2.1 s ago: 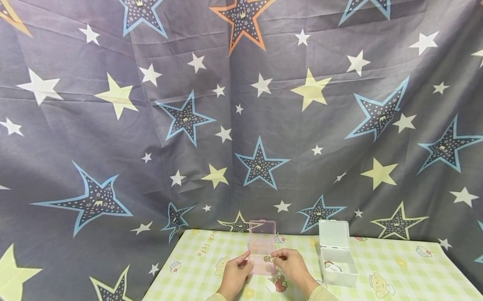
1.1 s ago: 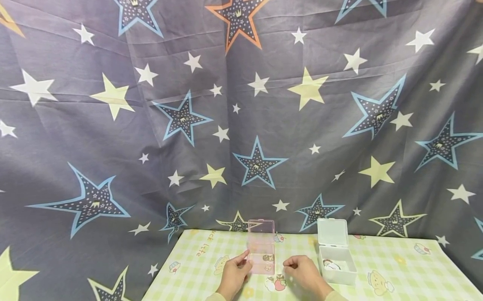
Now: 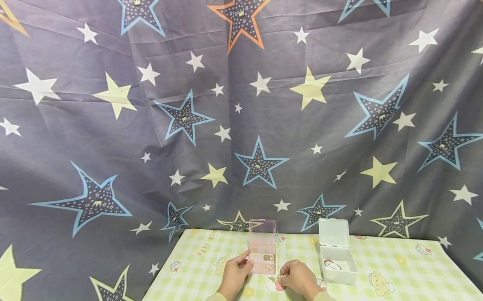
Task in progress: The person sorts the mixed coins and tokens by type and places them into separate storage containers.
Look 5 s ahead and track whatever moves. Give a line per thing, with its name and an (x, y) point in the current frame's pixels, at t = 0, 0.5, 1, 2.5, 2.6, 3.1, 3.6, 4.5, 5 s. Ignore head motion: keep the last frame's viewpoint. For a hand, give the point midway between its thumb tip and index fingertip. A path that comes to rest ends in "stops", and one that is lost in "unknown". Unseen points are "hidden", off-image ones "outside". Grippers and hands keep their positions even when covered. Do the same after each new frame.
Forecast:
small flat cartoon token: (280, 277) (280, 279) (279, 278) (279, 280) (279, 279) (284, 273) (277, 257) (266, 257) (266, 258)
right hand: (275, 278) (275, 281) (275, 279) (272, 280) (272, 280) (277, 269) (273, 255) (261, 255) (260, 255)

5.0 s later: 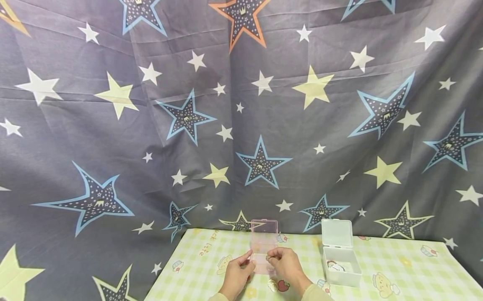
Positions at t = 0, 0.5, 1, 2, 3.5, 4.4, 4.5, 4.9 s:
small patterned cartoon token: hidden hidden hidden (277, 283) (282, 283) (283, 264) (282, 263) (275, 260)
right hand: (262, 256) (266, 257) (269, 279) (273, 286) (278, 277) (278, 260) (277, 260) (271, 257)

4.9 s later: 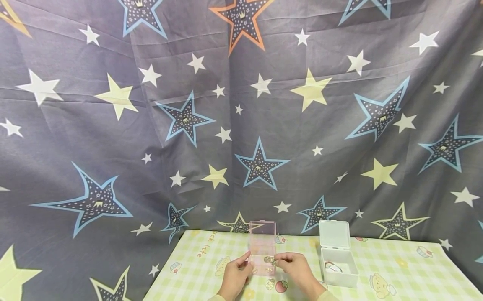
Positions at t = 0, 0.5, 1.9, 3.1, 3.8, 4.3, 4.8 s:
small patterned cartoon token: (273, 262) (265, 261) (259, 265) stops
right hand: (270, 258) (262, 257) (265, 284) (268, 291) stops

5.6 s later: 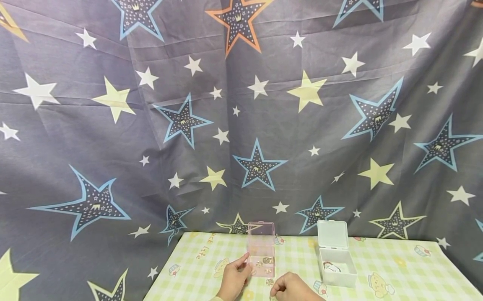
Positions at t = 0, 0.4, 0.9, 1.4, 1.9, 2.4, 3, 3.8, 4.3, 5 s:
small pale cartoon token: (273, 297) (274, 295) (280, 267) (272, 261) (269, 260) stops
small brown and white token: (269, 282) (269, 282) (269, 282) (269, 282) (269, 282) (269, 282) (269, 282) (270, 283) (290, 291) (292, 291)
right hand: (269, 294) (270, 291) (274, 264) (267, 259) (264, 257) (267, 257) (275, 279) (264, 285) (284, 291) (289, 291)

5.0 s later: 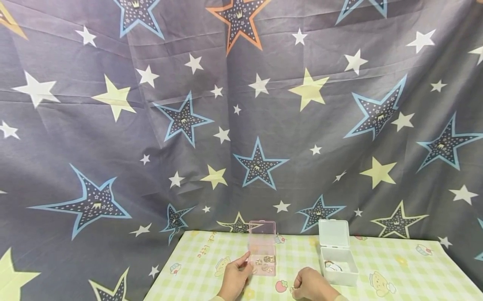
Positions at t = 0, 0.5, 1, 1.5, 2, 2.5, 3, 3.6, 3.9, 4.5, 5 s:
small brown and white token: (293, 290) (292, 290) (292, 290) (290, 290) (290, 291) (289, 291) (289, 291) (288, 277) (284, 267) (274, 260) (266, 259)
right hand: (290, 290) (290, 291) (289, 290) (285, 290) (283, 290) (283, 289) (284, 288) (283, 273) (278, 264) (268, 257) (262, 258)

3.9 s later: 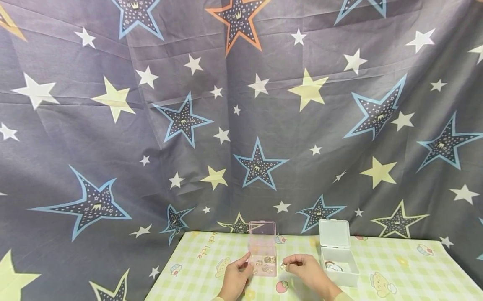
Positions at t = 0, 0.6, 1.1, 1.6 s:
small brown and white token: (285, 268) (275, 260) (267, 260) (264, 261)
right hand: (279, 264) (269, 257) (262, 258) (260, 259)

